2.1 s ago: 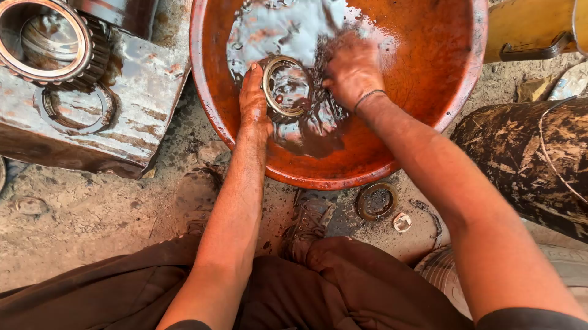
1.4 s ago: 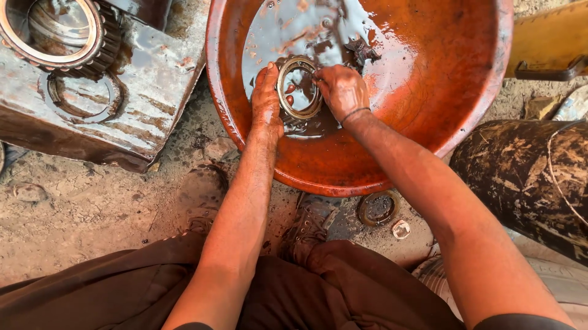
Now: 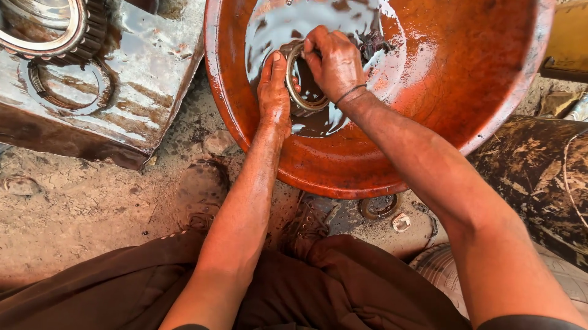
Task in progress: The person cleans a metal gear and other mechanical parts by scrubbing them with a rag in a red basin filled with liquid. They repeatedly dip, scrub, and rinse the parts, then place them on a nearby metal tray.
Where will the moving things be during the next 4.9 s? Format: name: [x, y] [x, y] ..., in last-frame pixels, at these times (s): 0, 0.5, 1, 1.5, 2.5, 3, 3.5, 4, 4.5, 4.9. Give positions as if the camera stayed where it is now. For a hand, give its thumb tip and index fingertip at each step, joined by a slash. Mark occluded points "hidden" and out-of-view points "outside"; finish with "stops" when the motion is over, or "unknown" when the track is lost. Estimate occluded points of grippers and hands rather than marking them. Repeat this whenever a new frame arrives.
dark wet rag: [372, 45] [372, 45] [340, 66] [357, 76] stops
left hand: [279, 57]/[278, 52] [278, 60]/[278, 54] [289, 66]/[285, 50] [298, 63]/[296, 40] [296, 62]/[295, 42] [297, 62]/[295, 42] [301, 61]/[300, 41] [299, 62]/[297, 44] [294, 62]/[296, 44] [287, 64]/[288, 44]
right hand: [310, 48]/[311, 46] [309, 96]/[305, 98] [339, 79]/[339, 69] [341, 94]/[329, 85] [353, 78]/[345, 76] [350, 84]/[335, 81] [352, 91]/[339, 87] [335, 103]/[329, 102] [318, 104]/[325, 100] [305, 76]/[323, 69]

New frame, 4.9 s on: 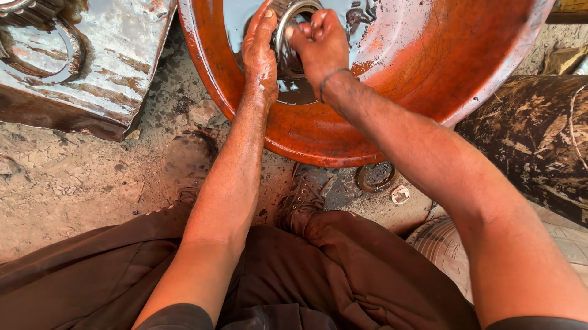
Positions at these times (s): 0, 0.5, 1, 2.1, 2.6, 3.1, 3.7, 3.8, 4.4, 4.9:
steel tapered roller bearing: [298, 37] [294, 36] [293, 37] [286, 21] [301, 30] [296, 30] [291, 22] [292, 31] [292, 44] [398, 32]
dark wet rag: [358, 16] [315, 43] [335, 38] [260, 19] [327, 67] [350, 10] [278, 38] [289, 78] [354, 52] [366, 54]
left hand: [269, 22]/[269, 3] [270, 19]/[268, 1] [266, 18]/outside [214, 21]/[219, 6] [275, 16]/outside [261, 14]/outside [260, 18]/outside [263, 14]/[259, 6] [300, 53]/[289, 24] [393, 101]/[393, 49]
right hand: [289, 35]/[307, 26] [318, 9]/[329, 5] [356, 47]/[348, 24] [287, 47]/[257, 39] [315, 40]/[323, 69] [343, 49]/[356, 3] [293, 61]/[282, 30] [302, 88]/[288, 60] [378, 43]/[381, 26] [417, 39]/[414, 14]

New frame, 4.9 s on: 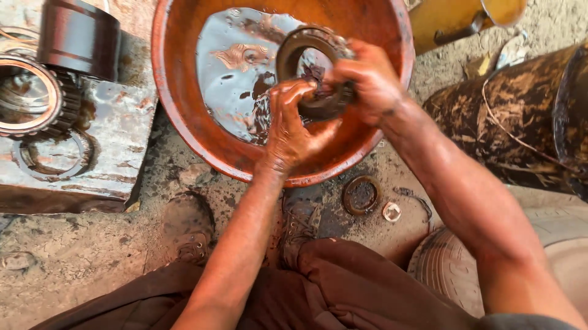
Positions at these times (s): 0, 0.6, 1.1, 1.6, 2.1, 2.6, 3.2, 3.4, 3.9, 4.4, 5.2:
steel tapered roller bearing: [314, 72] [413, 115] [455, 220] [395, 213] [362, 205] [379, 206] [365, 200] [368, 209] [380, 208] [367, 201] [401, 200]
left hand: [333, 119]/[309, 83] [280, 87]/[277, 73] [284, 91]/[282, 84] [293, 99]/[296, 94] [291, 127]/[290, 86] [275, 152]/[264, 119] [272, 152]/[263, 119] [272, 152]/[265, 118] [267, 156]/[259, 124] [268, 154]/[261, 117] [266, 156]/[258, 122]
right hand: [329, 72]/[325, 58] [449, 104]/[439, 105] [418, 210]/[426, 212] [359, 207]/[375, 209] [336, 219]/[347, 217] [347, 209]/[360, 207] [339, 211]/[349, 209] [342, 214]/[352, 212] [347, 212]/[360, 208] [346, 209]/[359, 214] [378, 204]/[376, 207]

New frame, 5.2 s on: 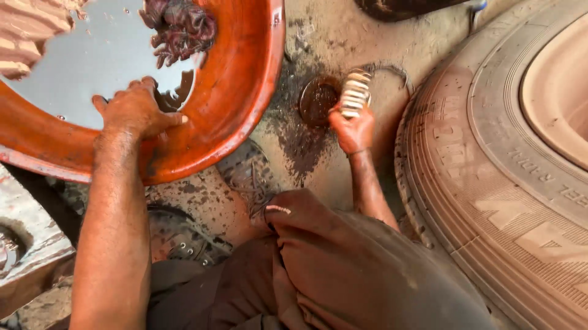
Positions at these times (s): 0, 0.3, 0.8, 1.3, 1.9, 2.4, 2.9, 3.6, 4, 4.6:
steel tapered roller bearing: [355, 93] [347, 110] [346, 108] [342, 114] [354, 118] [332, 103] [352, 110] [336, 102] [337, 98] [371, 91]
left hand: [183, 135]/[152, 103] [184, 135]/[154, 106] [183, 125]/[152, 91] [183, 129]/[153, 97] [183, 127]/[153, 98] [184, 126]/[156, 98] [184, 127]/[155, 98] [186, 125]/[152, 89] [184, 128]/[154, 95] [181, 124]/[150, 91]
right hand: [330, 114]/[332, 116] [364, 99]/[352, 99] [313, 124]/[329, 111] [312, 126]/[320, 121] [315, 120]/[331, 109] [312, 135]/[325, 126] [317, 118]/[327, 108] [312, 118]/[323, 110] [317, 129]/[324, 118] [351, 108]/[357, 92]

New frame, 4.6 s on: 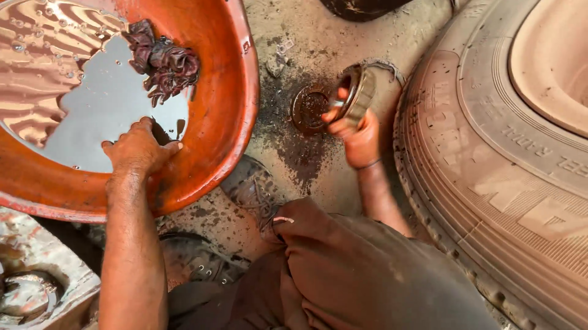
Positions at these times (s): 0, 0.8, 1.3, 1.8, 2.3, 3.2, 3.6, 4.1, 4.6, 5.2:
steel tapered roller bearing: [352, 96] [346, 115] [319, 109] [357, 95] [371, 104] [315, 103] [332, 103] [113, 144] [50, 221] [55, 193]
dark wet rag: [165, 64] [165, 64] [165, 64] [165, 64] [165, 64] [165, 64] [165, 64] hidden hidden [153, 77]
left hand: [178, 149]/[146, 122] [177, 147]/[147, 124] [180, 147]/[150, 120] [178, 147]/[150, 125] [180, 148]/[151, 121] [176, 145]/[149, 126] [210, 111]/[175, 101] [23, 154]/[75, 138] outside/[65, 154] outside/[67, 159]
right hand: [334, 115]/[339, 98] [316, 131]/[327, 121] [305, 149]/[315, 139] [334, 113]/[340, 108] [331, 110]/[339, 111] [304, 126]/[311, 119] [365, 144]/[354, 134] [170, 116]/[138, 100] [120, 234]/outside [170, 117]/[144, 123]

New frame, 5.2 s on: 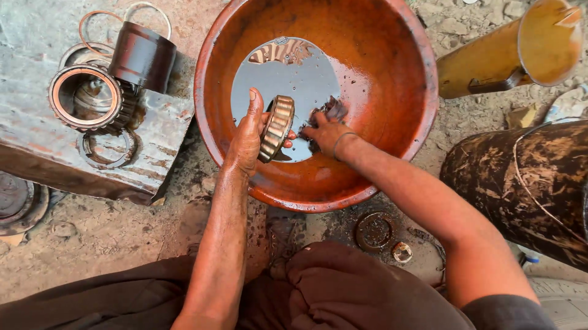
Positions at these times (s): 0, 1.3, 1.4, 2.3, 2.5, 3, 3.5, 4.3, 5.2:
steel tapered roller bearing: [276, 128] [279, 118] [280, 113] [282, 112] [287, 113] [290, 110] [292, 112] [288, 118] [288, 118]
dark wet rag: [329, 116] [273, 83] [281, 79] [325, 94] [327, 90] [270, 129] [334, 121] [297, 108] [293, 108]
left hand: [251, 96]/[290, 118] [256, 102]/[262, 96] [256, 99]/[271, 98] [259, 111]/[273, 106] [258, 112]/[271, 107] [243, 112]/[265, 102] [263, 102]/[280, 105] [266, 99]/[279, 107] [272, 100]/[284, 104]
right hand: [321, 143]/[303, 131] [274, 101]/[266, 85] [283, 96]/[282, 85] [318, 118]/[322, 89] [326, 101]/[322, 92] [279, 140]/[262, 130] [321, 146]/[320, 120] [296, 98]/[290, 93] [295, 105]/[286, 99]

